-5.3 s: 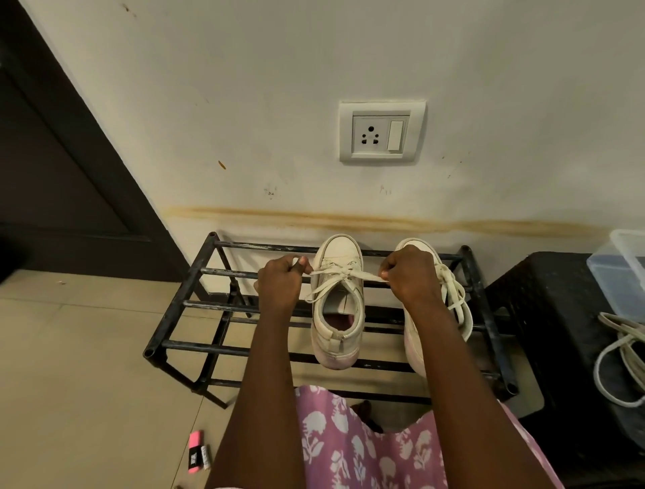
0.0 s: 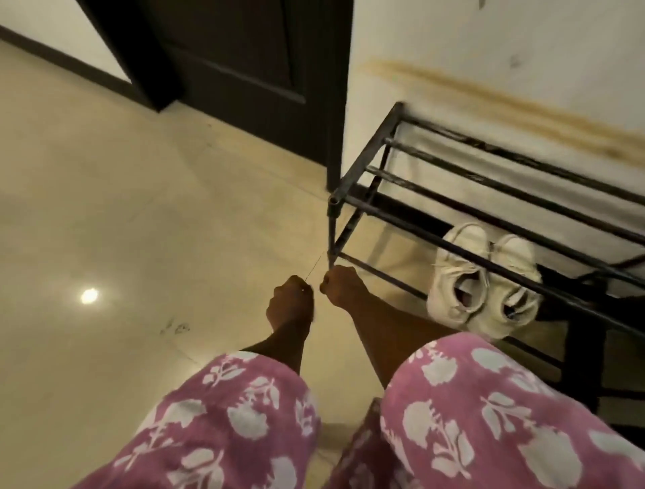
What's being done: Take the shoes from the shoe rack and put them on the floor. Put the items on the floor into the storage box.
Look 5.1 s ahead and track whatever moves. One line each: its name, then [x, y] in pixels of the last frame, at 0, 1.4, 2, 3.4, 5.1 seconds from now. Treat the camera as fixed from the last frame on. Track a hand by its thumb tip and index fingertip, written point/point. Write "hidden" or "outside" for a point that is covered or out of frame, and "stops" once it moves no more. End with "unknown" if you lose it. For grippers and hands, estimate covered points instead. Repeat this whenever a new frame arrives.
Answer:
pink highlighter: hidden [303, 297] [460, 241] outside outside
small battery: hidden [287, 318] [387, 238] hidden hidden
left hand: [303, 287]/[304, 288] [292, 320]/[286, 324] [399, 250]/[385, 244] outside [253, 342]/[237, 329]
right hand: [323, 282]/[330, 278] [303, 316]/[296, 293] [446, 274]/[450, 227] outside [302, 301]/[303, 295]

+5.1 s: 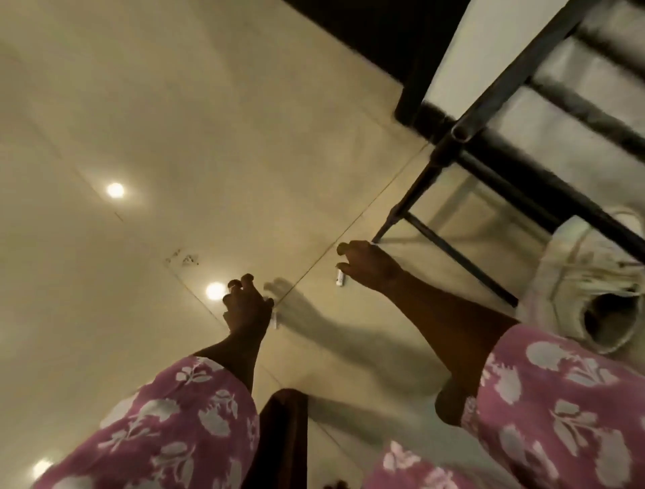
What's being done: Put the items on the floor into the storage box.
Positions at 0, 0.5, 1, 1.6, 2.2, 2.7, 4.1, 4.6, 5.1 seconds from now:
small clear plastic piece: [273, 320] [271, 318] [300, 282] [629, 209] hidden hidden hidden hidden hidden
left hand: [268, 299]/[250, 278] [264, 334]/[260, 311] [296, 290]/[292, 272] [480, 203]/[472, 149] unknown
right hand: [338, 264]/[340, 255] [333, 277]/[334, 269] [340, 261]/[332, 249] [522, 232]/[517, 175] unknown

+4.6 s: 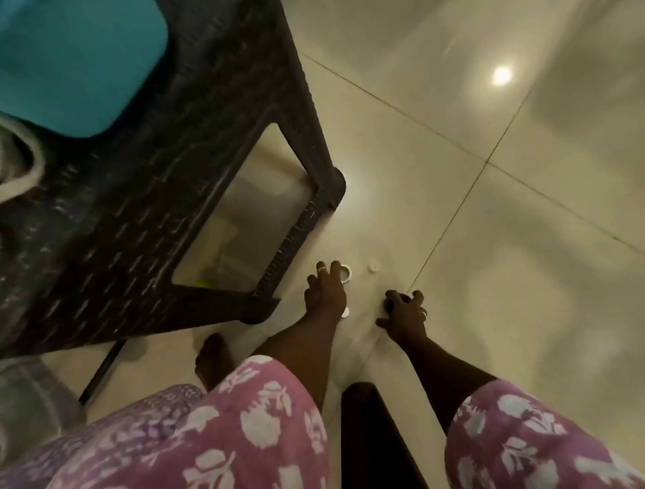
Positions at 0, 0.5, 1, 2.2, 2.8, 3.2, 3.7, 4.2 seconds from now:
white plastic ring: [344, 273] [345, 274] [351, 279] hidden outside outside outside outside
round black lid: [396, 303] [394, 301] [391, 299] hidden hidden hidden outside outside
right hand: [377, 321]/[388, 294] [390, 316]/[393, 296] [391, 304]/[390, 290] unknown

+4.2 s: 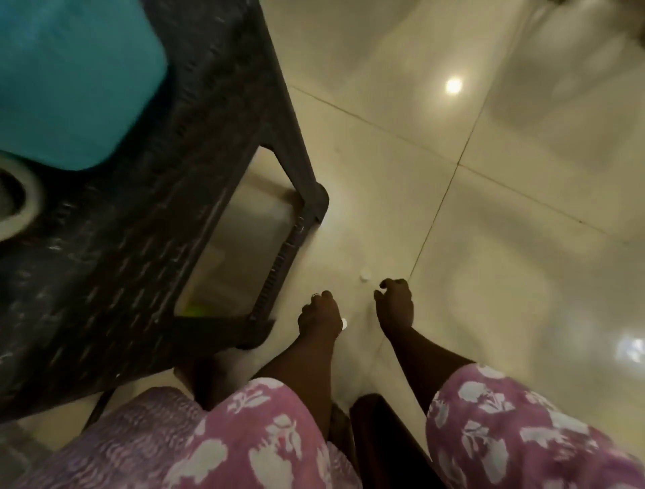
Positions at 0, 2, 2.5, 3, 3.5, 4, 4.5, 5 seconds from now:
small white cap: [343, 324] [367, 130] hidden hidden hidden hidden hidden hidden
loose white shoelace: [20, 202] [20, 202] [20, 202] [20, 202] outside outside hidden hidden
left hand: [335, 316]/[326, 300] [361, 136]/[334, 113] unknown
right hand: [379, 292]/[382, 285] [387, 163]/[396, 127] unknown

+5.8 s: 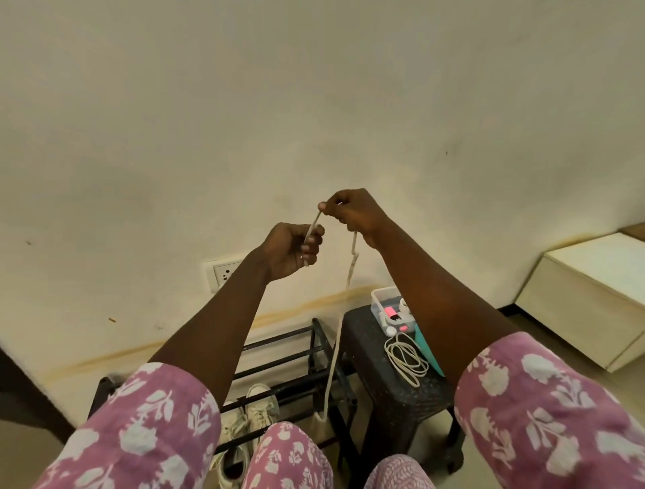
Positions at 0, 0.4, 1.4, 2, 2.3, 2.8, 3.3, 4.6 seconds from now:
loose white shoelace: [352, 257] [330, 268] [363, 257] [331, 272] [337, 264] [325, 265] [333, 279] [357, 286]
left hand: [313, 236]/[320, 234] [305, 212]/[313, 207] [337, 245]/[341, 257] [325, 247]/[337, 242] [333, 239]/[348, 266] [316, 244]/[327, 239] [328, 252]/[348, 282] [352, 280]/[358, 292]
right hand: [319, 206]/[326, 214] [316, 258]/[312, 263] [352, 240]/[349, 240] [332, 278]/[331, 282] [343, 247]/[340, 248] [330, 284]/[325, 285] [344, 257]/[340, 258] [354, 275]/[352, 273]

